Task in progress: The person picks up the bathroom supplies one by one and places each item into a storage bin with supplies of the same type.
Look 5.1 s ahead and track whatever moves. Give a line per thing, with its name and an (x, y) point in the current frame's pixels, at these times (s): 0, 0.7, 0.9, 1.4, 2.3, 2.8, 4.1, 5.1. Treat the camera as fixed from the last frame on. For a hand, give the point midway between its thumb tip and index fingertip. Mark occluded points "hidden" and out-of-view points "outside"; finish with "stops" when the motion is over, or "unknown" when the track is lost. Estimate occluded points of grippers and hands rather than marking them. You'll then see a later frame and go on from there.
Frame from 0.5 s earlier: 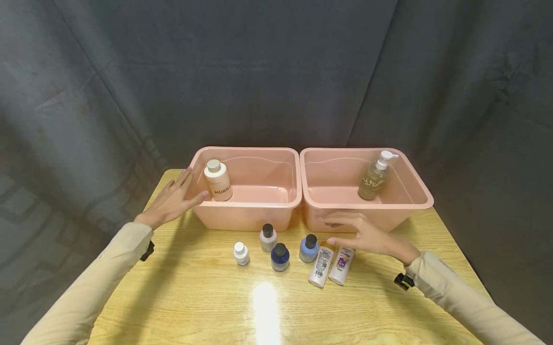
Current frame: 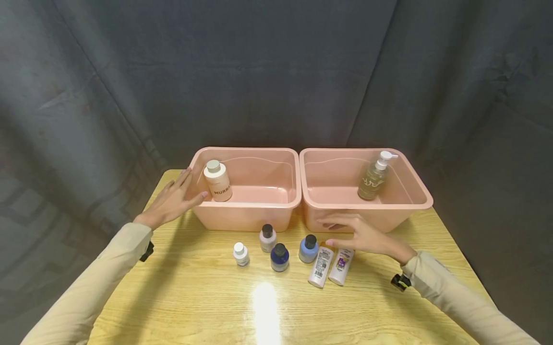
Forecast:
light blue bottle with black cap: (308, 249) (308, 249) (308, 249) (308, 249) (308, 250) (308, 250) (305, 243) (305, 228)
right hand: (328, 235) (319, 239) (317, 240) (315, 242) (314, 243) (312, 243) (311, 233) (312, 215)

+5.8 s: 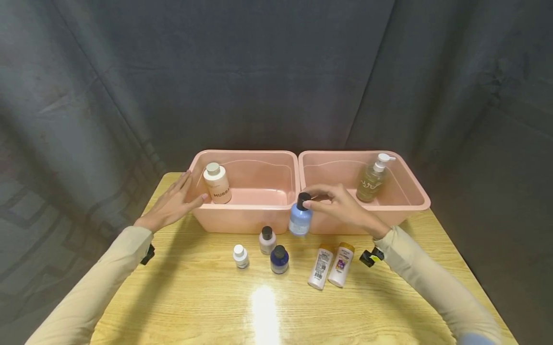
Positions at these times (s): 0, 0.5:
light blue bottle with black cap: (301, 216) (296, 204)
right hand: (307, 201) (303, 189)

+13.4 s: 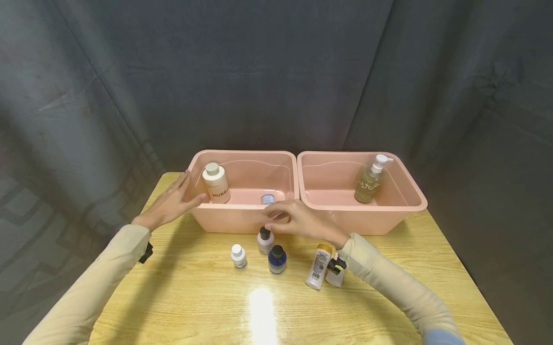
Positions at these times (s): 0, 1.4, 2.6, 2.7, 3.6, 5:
pale lavender bottle with black cap: (265, 241) (265, 241) (265, 242) (265, 241) (261, 240) (258, 228)
right hand: (267, 222) (270, 231) (265, 235) (265, 235) (262, 234) (263, 216)

